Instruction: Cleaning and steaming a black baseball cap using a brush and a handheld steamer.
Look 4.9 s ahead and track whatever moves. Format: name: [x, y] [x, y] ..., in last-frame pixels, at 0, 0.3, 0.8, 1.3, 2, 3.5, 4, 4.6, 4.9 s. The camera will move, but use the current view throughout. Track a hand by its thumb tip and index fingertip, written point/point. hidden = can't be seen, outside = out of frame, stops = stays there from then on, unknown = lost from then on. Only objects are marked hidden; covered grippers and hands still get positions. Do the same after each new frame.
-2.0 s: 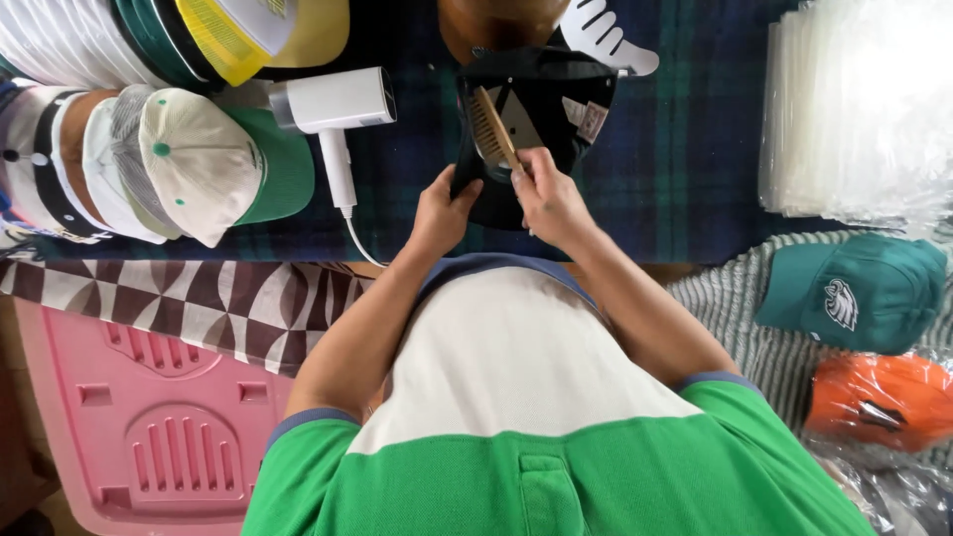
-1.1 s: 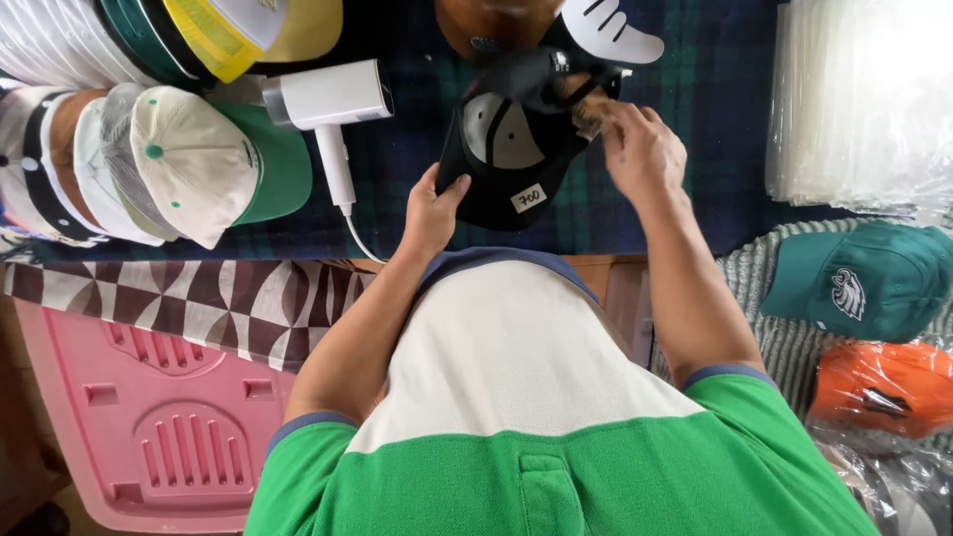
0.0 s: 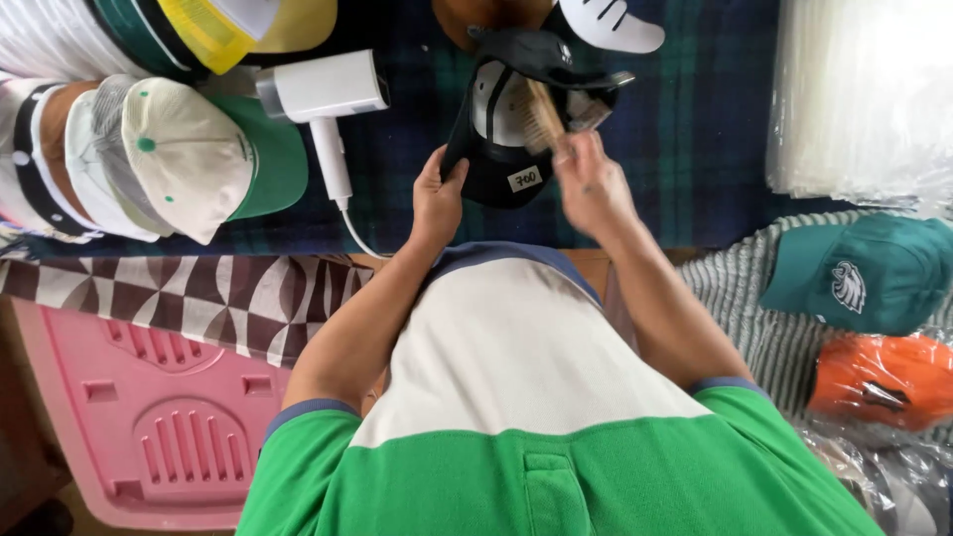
black baseball cap: [521, 116] [533, 124] [491, 126] [501, 126] [494, 80] [509, 59] [515, 133] [528, 146] [534, 159]
wooden brush: [549, 122] [520, 106] [546, 136] [538, 25] [539, 107] [523, 148] [561, 105] [555, 74] [546, 80]
left hand: [464, 160]/[466, 147] [465, 163]/[467, 152] [439, 123]/[436, 108] [497, 77]/[488, 68] [445, 82]/[447, 62] [456, 14]/outside [462, 153]/[452, 128] [478, 178]/[461, 138] [485, 187]/[469, 148]
right hand: [560, 155]/[565, 143] [534, 139]/[540, 129] [566, 159]/[582, 150] [533, 76]/[554, 64] [552, 163]/[561, 121] [549, 175]/[534, 159] [573, 146]/[585, 128] [560, 115]/[573, 98] [551, 119]/[568, 104]

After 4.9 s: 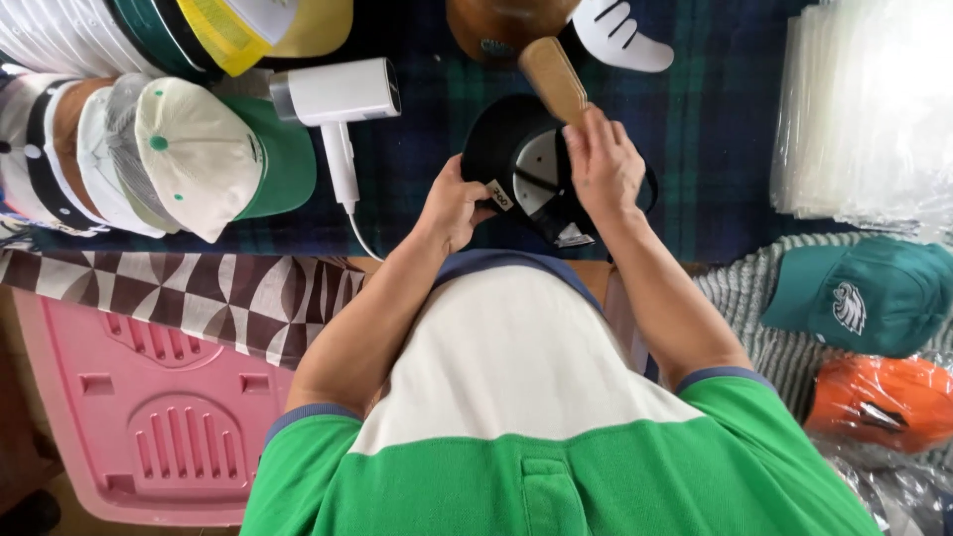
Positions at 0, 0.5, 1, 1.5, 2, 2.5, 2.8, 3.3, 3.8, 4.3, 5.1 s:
black baseball cap: [545, 167] [534, 164] [545, 151] [543, 159] [547, 162] [478, 91] [479, 95] [498, 113] [536, 125] [499, 122] [446, 125]
wooden brush: [561, 89] [569, 93] [542, 110] [579, 46] [541, 53] [486, 159] [493, 181] [586, 122] [516, 143] [562, 142] [672, 79]
left hand: [495, 192]/[479, 152] [484, 195]/[469, 158] [487, 194]/[471, 164] [484, 198]/[474, 167] [510, 144]/[507, 148] [435, 144]/[435, 134] [428, 145]/[432, 138] [452, 160]/[453, 160] [466, 148]/[467, 131] [469, 93]/[464, 75] [397, 92]/[393, 66]
right hand: [564, 128]/[582, 114] [575, 129]/[591, 132] [557, 151]/[569, 131] [577, 90]/[582, 74] [558, 100]/[558, 86] [506, 193]/[513, 181] [516, 208]/[526, 196] [605, 165]/[614, 152] [532, 174]/[535, 159] [586, 164]/[591, 163] [676, 127]/[677, 109]

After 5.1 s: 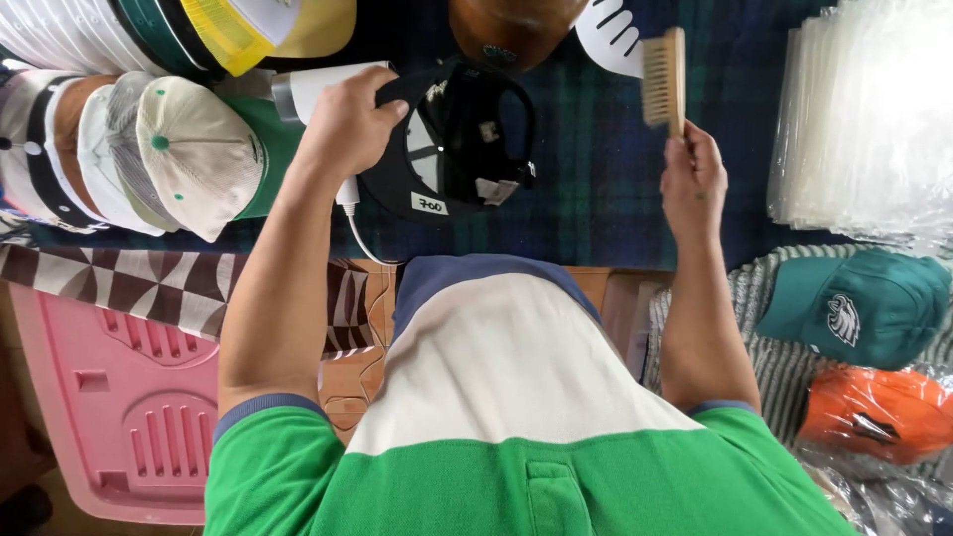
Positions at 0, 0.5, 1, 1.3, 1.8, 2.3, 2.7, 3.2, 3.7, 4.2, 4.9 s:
black baseball cap: [447, 137] [514, 137] [523, 138] [494, 177] [504, 108] [513, 84] [507, 85] [537, 67] [554, 73] stops
wooden brush: [670, 95] [648, 144] [646, 134] [646, 134] [646, 134] [648, 146] [551, 99] [527, 173] [535, 138] [527, 167] [531, 163]
left hand: [399, 104]/[395, 78] [444, 168]/[438, 153] [468, 187]/[455, 167] [457, 136]/[452, 115] [471, 79]/[465, 38] [478, 38]/[490, 5] [492, 44]/[482, 52] [507, 19]/[525, 2] [522, 40]/[550, 18] [523, 37]/outside [503, 41]/outside
right hand: [674, 142]/[676, 123] [649, 166]/[647, 171] [591, 134]/[597, 123] [539, 135]/[575, 74] [559, 75]/[565, 70] [634, 194]/[645, 189] [590, 151]/[587, 117] [566, 205]/[531, 187] [564, 186]/[555, 151] [571, 199]/[527, 179] [569, 196]/[540, 178]

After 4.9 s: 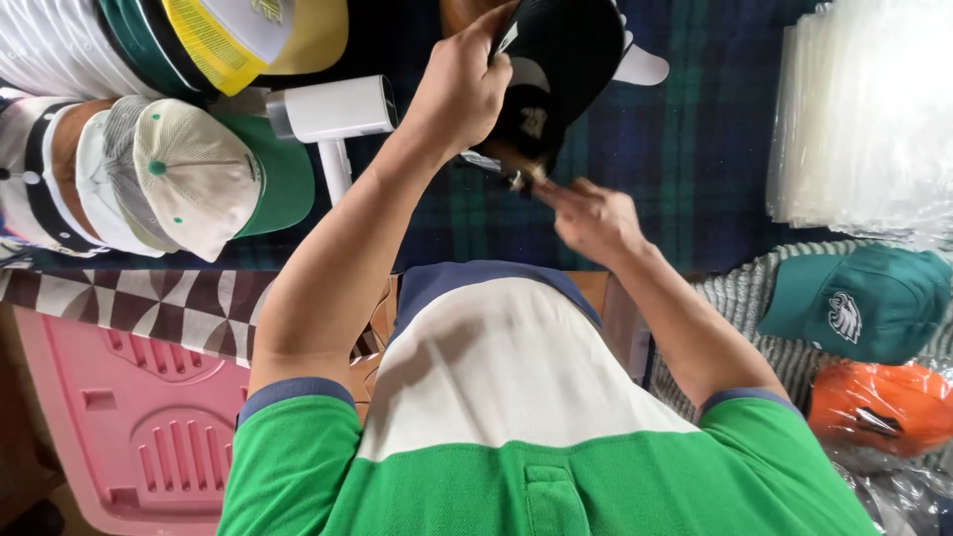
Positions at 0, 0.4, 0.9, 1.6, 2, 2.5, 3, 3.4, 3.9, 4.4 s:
black baseball cap: [545, 82] [538, 90] [501, 133] [533, 134] [524, 137] [520, 147] [533, 135] [442, 114] [512, 142] [501, 151]
wooden brush: [527, 173] [532, 163] [594, 150] [526, 155] [508, 173] [564, 151] [528, 169] [626, 167] [628, 177] [628, 177]
left hand: [496, 57]/[529, 6] [488, 62]/[511, 31] [450, 167]/[428, 167] [471, 163]/[466, 150] [462, 192]/[453, 178] [471, 204]/[465, 194] [472, 190]/[472, 177] [390, 143]/[376, 129] [484, 205]/[462, 179] [447, 150]/[442, 145]
right hand: [567, 204]/[537, 186] [578, 197]/[551, 173] [619, 212]/[621, 165] [550, 193]/[541, 176] [537, 208]/[525, 192] [572, 178]/[576, 173] [540, 209]/[540, 190] [637, 212]/[642, 189] [591, 147]/[604, 134] [557, 125]/[569, 92]

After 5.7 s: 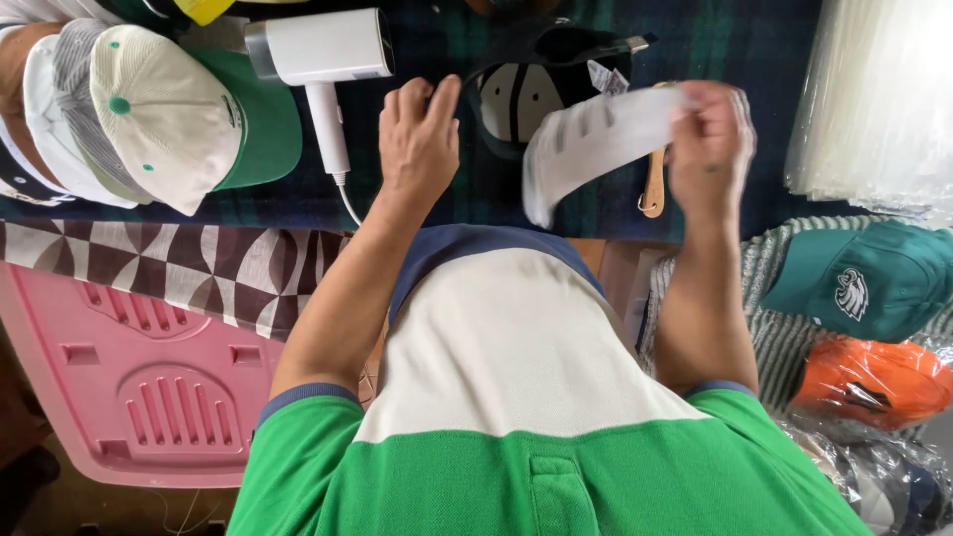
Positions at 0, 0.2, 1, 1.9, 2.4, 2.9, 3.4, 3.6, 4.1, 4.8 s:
black baseball cap: [539, 92] [539, 92] [528, 108] [524, 117] [518, 114] [520, 94] [519, 99] [520, 100] [516, 114] [507, 109]
white slotted cap insert: [596, 137] [537, 143] [530, 100] [534, 104] [531, 107] [541, 85] [538, 94] [539, 92] [536, 102] [530, 103]
left hand: [447, 121]/[453, 85] [434, 113]/[455, 83] [475, 103]/[488, 92] [480, 105]/[492, 96] [471, 95]/[486, 90] [489, 97]/[498, 87] [423, 111]/[435, 100] [403, 153]/[417, 140] [393, 204]/[407, 189] [406, 209]/[420, 193]
right hand: [682, 111]/[681, 93] [610, 110]/[602, 91] [575, 79]/[585, 80] [582, 100]/[572, 81] [585, 95]/[577, 69] [482, 154]/[493, 139] [476, 149]/[493, 143] [465, 153]/[474, 142] [472, 163]/[473, 156] [447, 147]/[453, 156]

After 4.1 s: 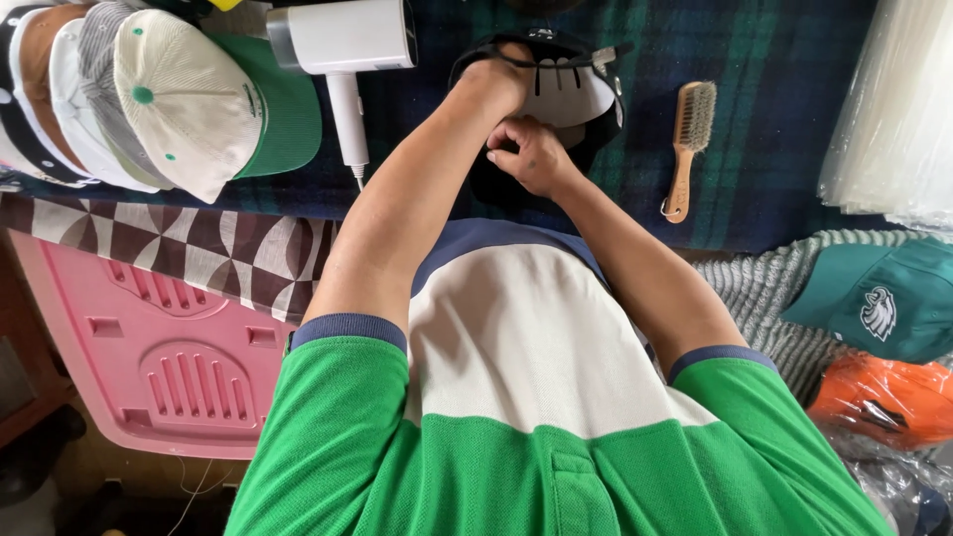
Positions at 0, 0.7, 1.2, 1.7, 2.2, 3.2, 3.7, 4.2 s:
white slotted cap insert: [563, 95] [556, 98] [562, 112] [557, 109] [574, 113] [552, 119] [560, 107] [579, 98]
left hand: [411, 195]/[425, 180] [423, 201]/[437, 184] [503, 95]/[517, 80] [515, 96]/[529, 83] [532, 115]/[548, 76] [543, 118]/[540, 105] [538, 122]/[555, 106] [541, 134]/[564, 103]
right hand: [492, 155]/[494, 148] [468, 140]/[473, 149] [493, 123]/[495, 116] [598, 114]/[577, 104] [597, 151]/[591, 160] [586, 150]/[577, 151] [571, 153]/[591, 143] [617, 148]/[628, 133]

